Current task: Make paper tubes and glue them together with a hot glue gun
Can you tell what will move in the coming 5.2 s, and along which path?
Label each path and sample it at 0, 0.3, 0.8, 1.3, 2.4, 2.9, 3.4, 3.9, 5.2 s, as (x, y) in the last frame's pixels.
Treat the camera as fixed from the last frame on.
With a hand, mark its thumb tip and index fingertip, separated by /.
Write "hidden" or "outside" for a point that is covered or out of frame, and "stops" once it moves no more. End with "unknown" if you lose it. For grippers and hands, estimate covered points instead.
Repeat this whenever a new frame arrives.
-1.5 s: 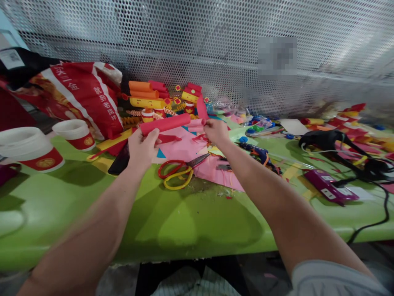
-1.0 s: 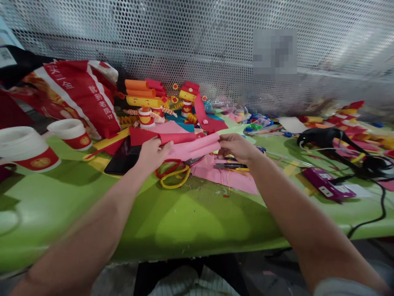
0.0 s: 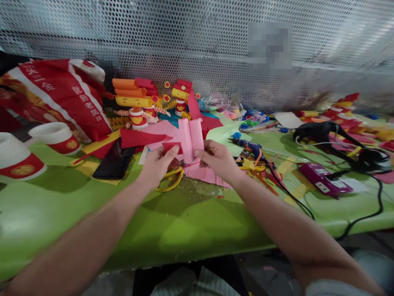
red paper tube: (173, 148) (192, 157) (195, 158) (195, 158) (182, 148) (186, 153) (187, 155) (191, 150) (187, 158)
joined pair of pink paper tubes: (191, 139) (197, 141) (193, 143) (194, 144) (178, 131) (183, 136) (185, 139) (191, 134) (186, 143)
left hand: (182, 148)/(179, 155) (180, 150)/(177, 156) (176, 147)/(178, 151) (176, 147)/(178, 149) (161, 147)/(163, 142) (165, 149)/(167, 143) (167, 151)/(168, 144) (162, 143)/(161, 142) (175, 169)/(176, 162)
right hand: (193, 151)/(196, 152) (209, 144)/(209, 144) (204, 148)/(204, 144) (203, 149)/(203, 144) (211, 145)/(211, 139) (206, 151)/(207, 144) (203, 153)/(207, 150) (204, 150)/(206, 148) (200, 157)/(201, 152)

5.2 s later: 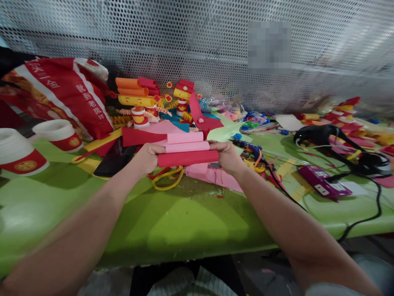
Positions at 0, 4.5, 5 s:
left hand: (176, 168)/(177, 161) (170, 158)/(179, 160) (177, 156)/(181, 161)
right hand: (200, 157)/(202, 152) (217, 133)/(220, 138) (208, 139)/(208, 146)

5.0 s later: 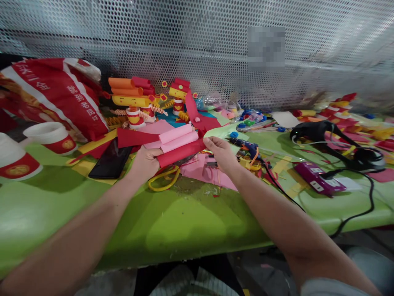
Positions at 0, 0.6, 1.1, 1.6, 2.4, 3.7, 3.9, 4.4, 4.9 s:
red paper tube: (181, 153) (182, 150) (194, 138) (196, 133) (192, 134) (186, 140) (186, 140) (184, 144) (189, 126)
joined pair of pink paper tubes: (177, 137) (175, 136) (161, 130) (156, 127) (180, 153) (180, 155) (180, 155) (181, 157) (177, 152)
left hand: (171, 157)/(176, 162) (171, 154)/(174, 154) (159, 145)/(161, 141) (154, 136)/(155, 141) (171, 154)/(167, 159) stops
right hand: (202, 139)/(203, 146) (201, 142)/(205, 144) (209, 135)/(213, 139) (211, 135)/(216, 137) (208, 138)/(213, 137) (202, 140)/(208, 142) (201, 142)/(206, 143) (199, 144)/(203, 145) (204, 129)/(208, 127)

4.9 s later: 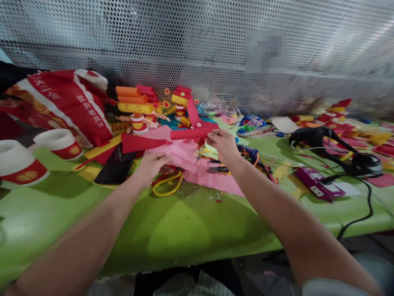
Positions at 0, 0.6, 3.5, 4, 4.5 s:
red paper tube: (193, 133) (169, 127) (172, 134) stops
joined pair of pink paper tubes: (181, 157) (169, 146) (164, 152) stops
left hand: (174, 160)/(172, 164) (161, 148)/(158, 151) (175, 169)/(176, 170) (175, 171)/(176, 172) (174, 172)/(177, 172)
right hand: (207, 135)/(211, 133) (177, 129)/(175, 129) unknown

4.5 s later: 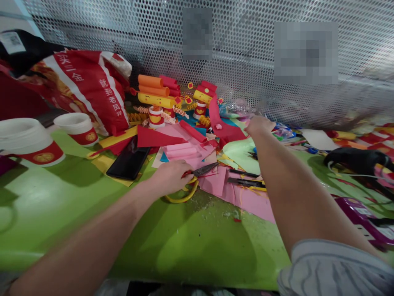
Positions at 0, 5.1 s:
left hand: (190, 176)/(191, 175) (191, 159)/(194, 150)
right hand: (247, 126)/(250, 122) (263, 172)/(264, 173)

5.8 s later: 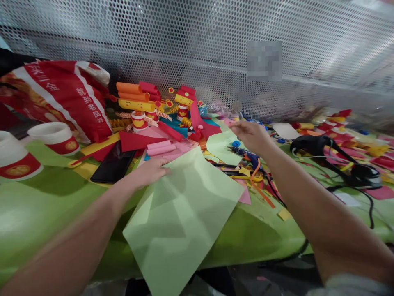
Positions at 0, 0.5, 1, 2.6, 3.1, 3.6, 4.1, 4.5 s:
large light green paper sheet: (183, 210) (184, 220) (184, 218) (185, 219) (182, 212) (183, 169) (187, 157) (189, 158)
right hand: (229, 130)/(226, 131) (226, 140)/(223, 143) (224, 138)/(219, 133) (228, 132)/(225, 131) (229, 124)/(226, 123) (226, 162)/(211, 157) (207, 192)/(199, 187) (204, 186)/(204, 187)

